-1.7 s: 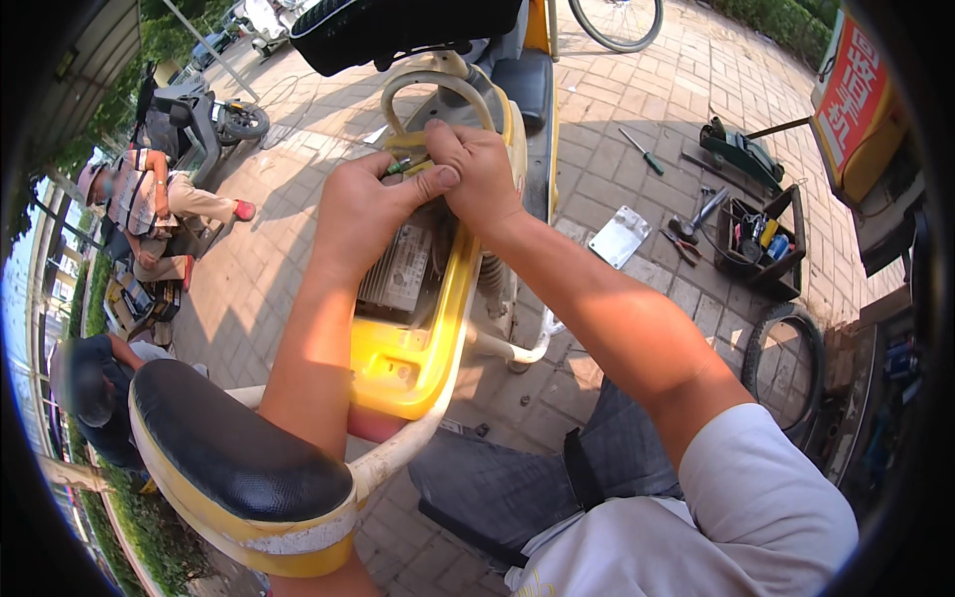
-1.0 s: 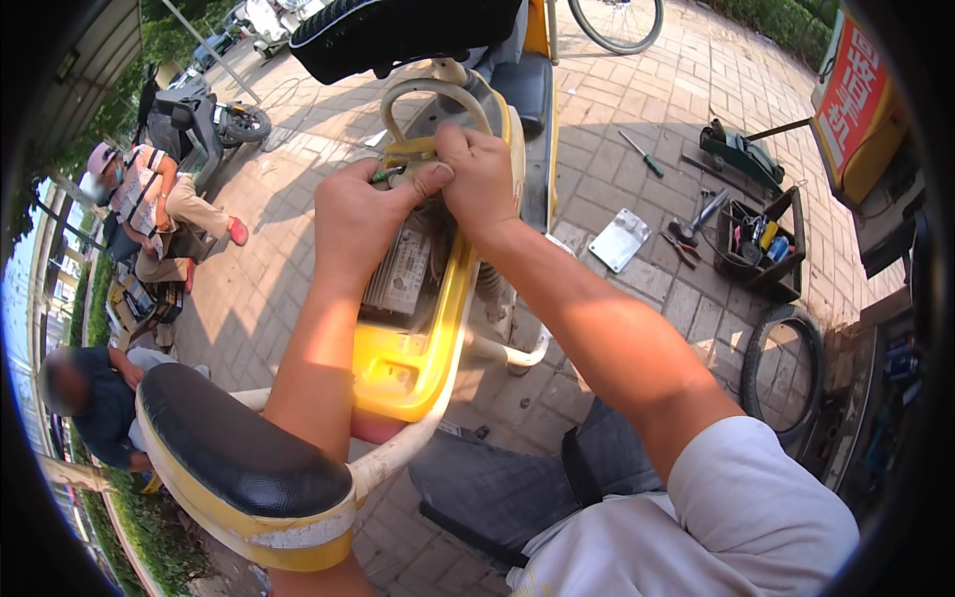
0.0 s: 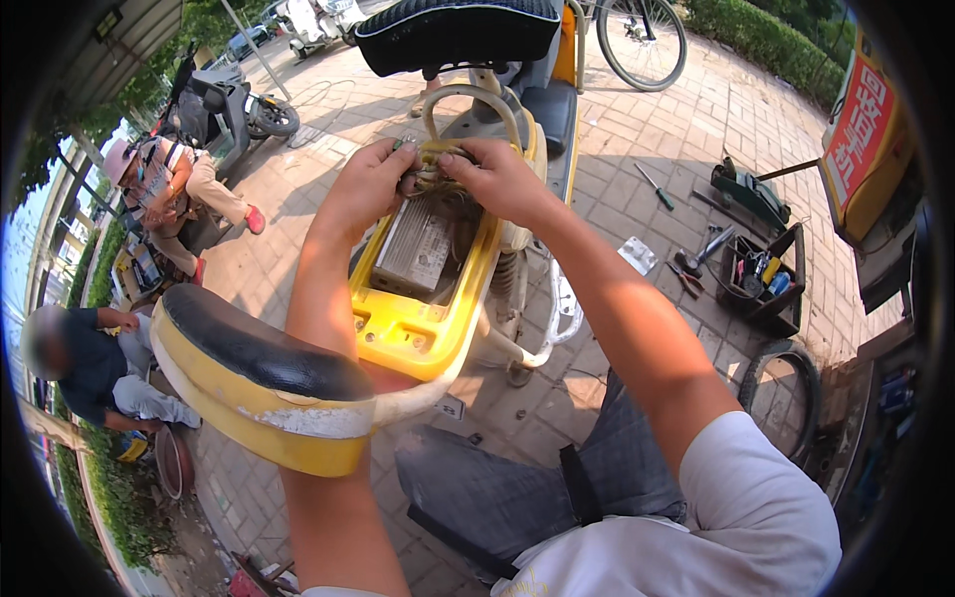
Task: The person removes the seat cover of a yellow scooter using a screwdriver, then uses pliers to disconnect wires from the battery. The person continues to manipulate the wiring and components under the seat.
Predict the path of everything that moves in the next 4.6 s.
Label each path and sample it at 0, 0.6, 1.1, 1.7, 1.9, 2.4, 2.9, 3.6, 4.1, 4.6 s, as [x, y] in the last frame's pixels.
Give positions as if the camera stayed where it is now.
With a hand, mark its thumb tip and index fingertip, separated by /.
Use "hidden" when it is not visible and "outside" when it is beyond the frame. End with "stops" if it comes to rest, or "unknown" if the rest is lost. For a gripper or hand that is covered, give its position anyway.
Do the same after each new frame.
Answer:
bundle of colored wires with connectors: [425, 169] [429, 173] [431, 170] [435, 175] [435, 175] [435, 186] [434, 184] [440, 164] [433, 177] [434, 175]
left hand: [420, 149]/[420, 167] [451, 197]/[438, 184] [471, 186]/[449, 181] [480, 186]/[456, 186] [476, 188]/[450, 186] [479, 200]/[451, 199] [476, 196]/[448, 197] [421, 165]/[425, 169] [425, 166]/[428, 179] [430, 173]/[433, 180]
right hand: [440, 160]/[446, 167] [432, 148]/[440, 177] [433, 138]/[439, 165] [441, 154]/[442, 159] [438, 151]/[445, 164] [435, 152]/[444, 178] [440, 150]/[451, 172] [456, 134]/[459, 148] [451, 183]/[452, 173] [450, 184]/[451, 172]

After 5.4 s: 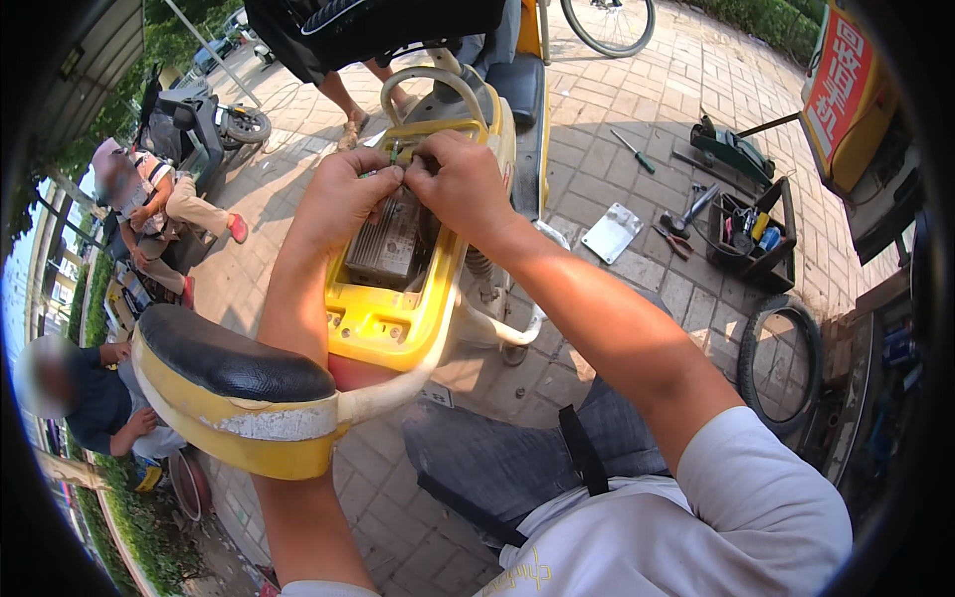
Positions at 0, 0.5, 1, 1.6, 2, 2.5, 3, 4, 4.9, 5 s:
bundle of colored wires with connectors: [400, 160] [385, 153] [360, 174] [359, 167] [367, 176] [345, 190] [398, 169] stops
red-handled needle-nose pliers: [673, 242] [673, 242] [673, 242] [673, 242] [673, 242] [673, 242] [668, 241] [698, 208] [432, 158] [434, 157]
left hand: [399, 171]/[402, 176] [388, 168]/[389, 167] [350, 179]/[348, 177] [345, 173]/[339, 176] [342, 172]/[337, 176] [319, 181]/[317, 186] [372, 168]/[367, 173] [377, 157]/[378, 160] [379, 149]/[386, 156] [380, 148]/[387, 154]
right hand: [413, 165]/[417, 152] [407, 173]/[403, 157] [383, 188]/[384, 176] [380, 186]/[380, 165] [604, 216]/[605, 205] [675, 273]/[681, 266] [672, 261]/[673, 262] [719, 225]/[703, 213] [487, 168]/[477, 161] [486, 167]/[477, 161]

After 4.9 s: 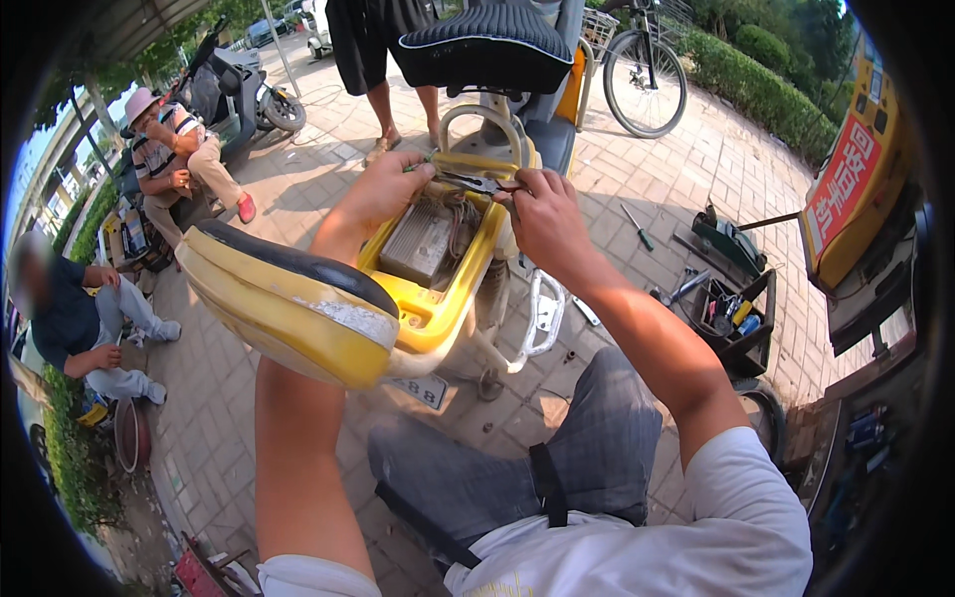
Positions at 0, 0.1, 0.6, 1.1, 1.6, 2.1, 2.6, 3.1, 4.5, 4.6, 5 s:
red-handled needle-nose pliers: [480, 185] [481, 185] [476, 183] [478, 184] [478, 179] [477, 179] [476, 184] [483, 191] [482, 205] stops
right hand: [520, 207]/[512, 199] [519, 206]/[513, 199] [499, 206]/[507, 200] [501, 205]/[505, 195] [509, 200]/[513, 196] [504, 201]/[510, 197] [499, 205]/[503, 199] [505, 222]/[510, 213] [483, 237]/[508, 251] [483, 238]/[506, 254] [480, 240]/[504, 261]

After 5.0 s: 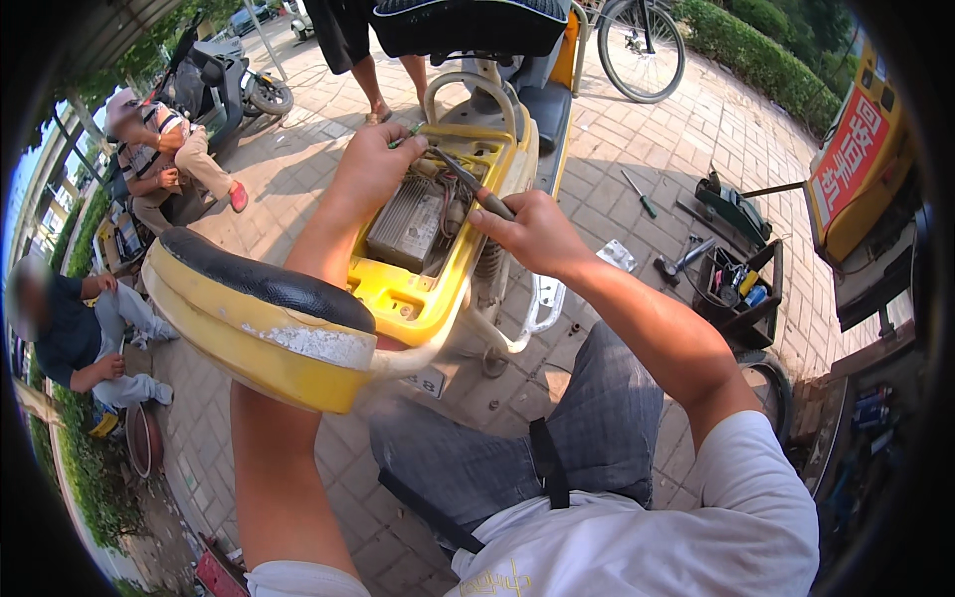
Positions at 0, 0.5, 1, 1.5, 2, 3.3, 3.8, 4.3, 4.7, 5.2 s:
red-handled needle-nose pliers: [473, 187] [474, 177] [467, 175] [465, 174] [464, 171] [473, 163] [473, 164] [479, 181] [477, 153] [469, 156]
left hand: [423, 140]/[420, 150] [417, 137]/[417, 147] [413, 137]/[409, 150] [415, 137]/[415, 152] [418, 146]/[413, 157] [420, 173]/[427, 164] [422, 168]/[428, 161] [447, 167]/[425, 160] [416, 142]/[411, 145] [415, 142]/[409, 149]
right hand: [473, 217]/[500, 237] [486, 211]/[514, 224] [473, 204]/[497, 216] [473, 203]/[491, 217] [482, 192]/[505, 194] [507, 183]/[511, 173] [505, 191]/[511, 179] [480, 204]/[511, 209] [504, 179]/[513, 169] [501, 172]/[511, 166]

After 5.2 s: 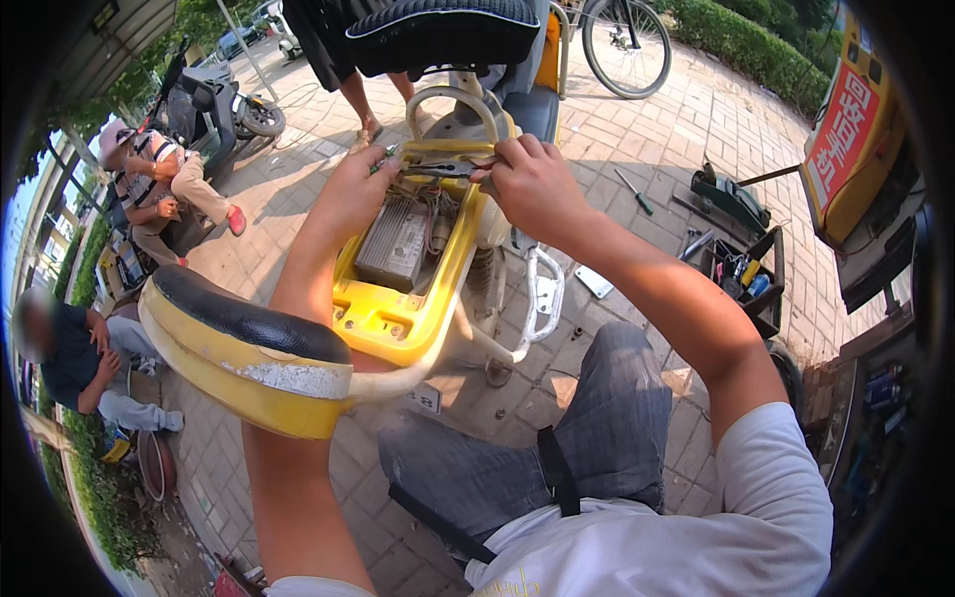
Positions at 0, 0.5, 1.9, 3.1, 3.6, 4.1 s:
left hand: [398, 160]/[395, 168] [397, 155]/[396, 165] [368, 176]/[354, 138] [668, 218]/[660, 220] [663, 315]/[671, 300] [653, 362]/[672, 333]
right hand: [487, 183]/[497, 176] [480, 192]/[491, 185] [516, 314]/[536, 299] [527, 379]/[518, 368] [533, 377]/[531, 368] [547, 383]/[544, 375]

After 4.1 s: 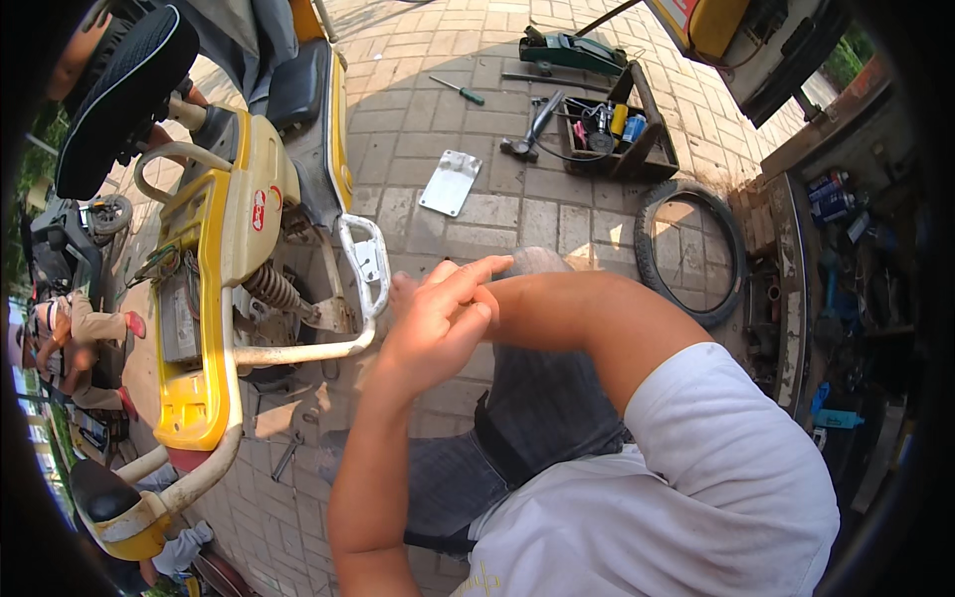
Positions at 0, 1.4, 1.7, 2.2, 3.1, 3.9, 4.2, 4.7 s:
bundle of colored wires with connectors: [161, 264] [161, 264] [161, 264] [161, 264] [149, 274] [150, 277] stops
left hand: [474, 311]/[490, 261] [215, 284]/[265, 255] [213, 319]/[271, 275] [184, 350]/[231, 277] [166, 430]/[156, 410] [153, 279]/[154, 268] [150, 292]/[151, 284] [145, 292]/[145, 286]
right hand: [434, 334]/[429, 326] [525, 222]/[530, 212] [549, 243]/[566, 237] [283, 332]/[286, 290] [159, 267]/[152, 260] [167, 273]/[157, 261] [164, 287]/[157, 273] [162, 283]/[160, 270]

